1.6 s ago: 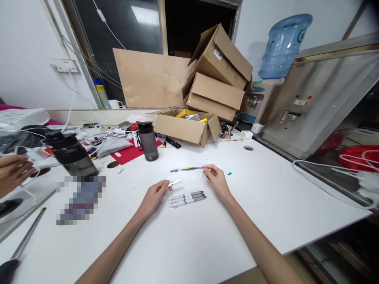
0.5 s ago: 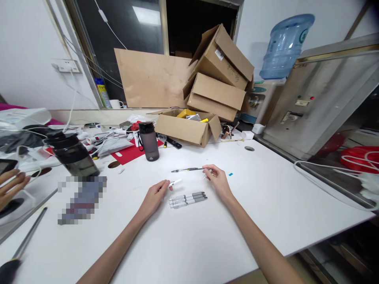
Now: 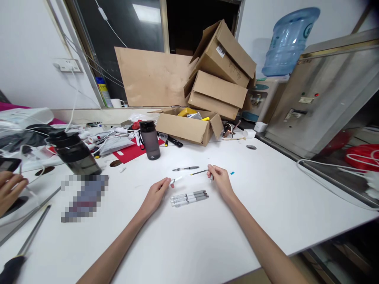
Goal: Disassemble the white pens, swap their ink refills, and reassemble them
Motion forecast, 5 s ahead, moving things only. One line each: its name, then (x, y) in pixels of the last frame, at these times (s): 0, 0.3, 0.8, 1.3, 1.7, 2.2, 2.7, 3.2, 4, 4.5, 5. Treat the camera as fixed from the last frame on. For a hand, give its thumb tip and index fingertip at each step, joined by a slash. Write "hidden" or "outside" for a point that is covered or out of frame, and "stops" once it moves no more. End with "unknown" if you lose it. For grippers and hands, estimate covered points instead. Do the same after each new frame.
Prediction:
white pen barrel: (176, 180) (177, 180) (180, 183) (178, 180) (178, 179) (178, 180) (179, 181) (181, 184) stops
thin ink refill: (198, 172) (198, 173) (190, 180) (189, 175) (189, 174) (189, 176) (190, 177) (190, 180) hidden hidden hidden
gray pen grip tip: (211, 177) (211, 177) (203, 179) (203, 174) (202, 171) (201, 172) (200, 172) (197, 178) (192, 182) stops
left hand: (170, 179)/(173, 190) (172, 180)/(174, 190) (175, 181)/(177, 192) (173, 179)/(175, 189) (172, 179)/(174, 189) (172, 179)/(174, 189) (173, 180)/(176, 190) (176, 181)/(178, 192) stops
right hand: (209, 165)/(208, 176) (208, 166)/(208, 177) (195, 178)/(195, 183) (204, 169)/(199, 170) (204, 169)/(201, 170) (204, 169)/(202, 170) (202, 171)/(200, 171) (194, 180)/(192, 179) stops

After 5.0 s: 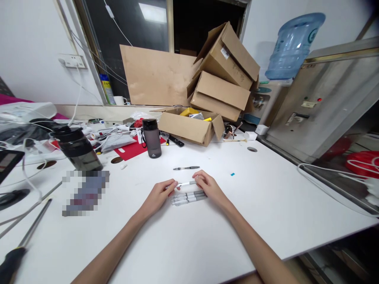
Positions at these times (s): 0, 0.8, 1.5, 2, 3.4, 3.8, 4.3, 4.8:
white pen barrel: (185, 184) (178, 177) (198, 180) (210, 177) (212, 175) (214, 174) (185, 182) (184, 188)
gray pen grip tip: (193, 182) (190, 187) (189, 189) (203, 183) (204, 180) (206, 181) hidden hidden
left hand: (178, 182)/(178, 192) (177, 179)/(180, 177) (177, 180)/(184, 182) (173, 188)/(175, 190) (173, 187)/(176, 191) (174, 185)/(177, 187) (182, 185)/(184, 180) (184, 187)/(184, 189)
right hand: (196, 177)/(194, 180) (191, 183)/(187, 185) (209, 165)/(205, 171) (223, 163)/(225, 166) (227, 163)/(227, 164) (228, 162)/(225, 163) (191, 183)/(190, 180) (190, 187)/(188, 187)

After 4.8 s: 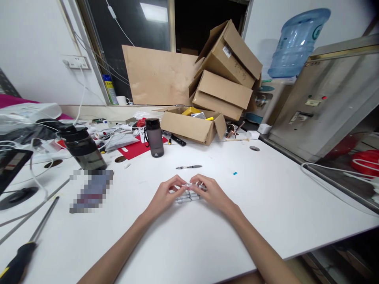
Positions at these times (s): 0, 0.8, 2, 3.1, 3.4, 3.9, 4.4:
white pen barrel: (187, 186) (188, 178) (189, 190) stops
gray pen grip tip: hidden (200, 175) (202, 188) hidden hidden hidden hidden
clear pen with dark trim: (188, 166) (188, 166) (188, 166) (189, 177) stops
dark pen grip tip: (197, 166) (197, 166) (197, 166) (197, 177) (197, 180) (198, 177) (199, 178)
left hand: (187, 185)/(187, 187) (179, 179)/(178, 180) (178, 176)/(180, 178) (186, 180)/(187, 182) (184, 181)/(184, 188) stops
right hand: (192, 185)/(191, 186) (203, 175)/(200, 176) (202, 183)/(199, 186) (200, 177)/(198, 183) (201, 178)/(200, 188) (198, 181)/(195, 181) (196, 181)/(194, 180)

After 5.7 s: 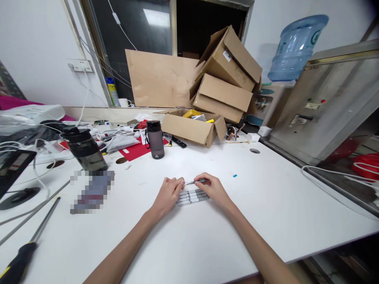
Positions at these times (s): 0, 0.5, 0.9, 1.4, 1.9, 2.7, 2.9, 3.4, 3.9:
clear pen with dark trim: (189, 183) (190, 183) (191, 185) (189, 182) (187, 181) (185, 180) (185, 181) (185, 183) (183, 179)
thin black ink refill: hidden hidden hidden hidden (193, 178) (192, 178) (192, 180) (192, 182) (204, 171)
dark pen grip tip: (201, 181) (200, 181) (204, 181) (204, 175) (204, 172) (211, 175) (206, 183) (211, 182) (216, 180)
left hand: (183, 181)/(183, 192) (184, 180)/(182, 193) (187, 182)/(184, 194) (185, 179)/(182, 192) (183, 178)/(179, 191) (181, 177)/(176, 190) (181, 178)/(175, 190) (182, 180)/(177, 191) (179, 178)/(174, 189)
right hand: (196, 183)/(194, 182) (197, 184)/(195, 184) (201, 186)/(198, 185) (203, 179)/(201, 175) (204, 173)/(200, 171) (213, 170)/(210, 169) (206, 173)/(203, 178) (200, 178)/(202, 186) (214, 166)/(216, 178)

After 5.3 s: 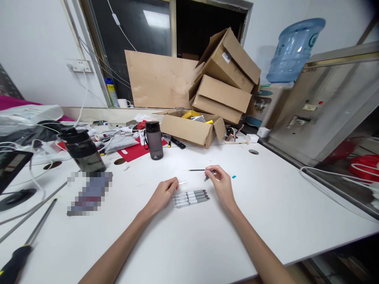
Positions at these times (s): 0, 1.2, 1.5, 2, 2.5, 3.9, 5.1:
thin black ink refill: (196, 170) (195, 171) (197, 171) (197, 174) (194, 178) (189, 178) hidden
dark pen grip tip: (207, 178) (206, 177) (207, 179) (210, 184) (209, 186) (207, 172) (199, 178)
left hand: (178, 180)/(174, 191) (179, 181)/(175, 192) (178, 179)/(174, 191) (176, 177)/(173, 189) (178, 179)/(174, 190) (177, 179)/(175, 189) (181, 181)/(182, 189)
right hand: (207, 171)/(206, 171) (206, 172)/(206, 172) (208, 170)/(208, 172) (208, 169)/(209, 178) (203, 174)/(205, 180) (208, 170)/(207, 169) (198, 178)/(196, 178)

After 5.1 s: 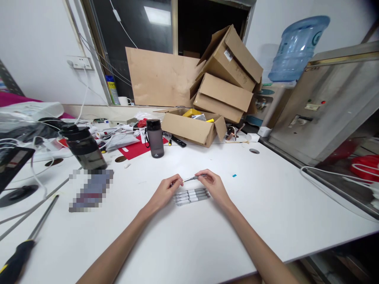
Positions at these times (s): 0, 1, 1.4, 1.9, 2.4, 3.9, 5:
clear pen with dark trim: (187, 181) (187, 179) (188, 180) (188, 180) (188, 181) (180, 181) (214, 181)
dark pen grip tip: (200, 177) (197, 178) (198, 180) (197, 180) (197, 181) (188, 189) (210, 192)
left hand: (182, 179)/(183, 187) (184, 179)/(186, 181) (185, 180)/(187, 182) (186, 180)/(187, 182) (187, 182)/(188, 183) (179, 172)/(180, 177) (177, 183)/(181, 185)
right hand: (199, 176)/(197, 176) (201, 176)/(197, 175) (201, 176)/(197, 176) (200, 179)/(196, 177) (200, 177)/(196, 178) (194, 185)/(191, 190) (219, 163)/(218, 167)

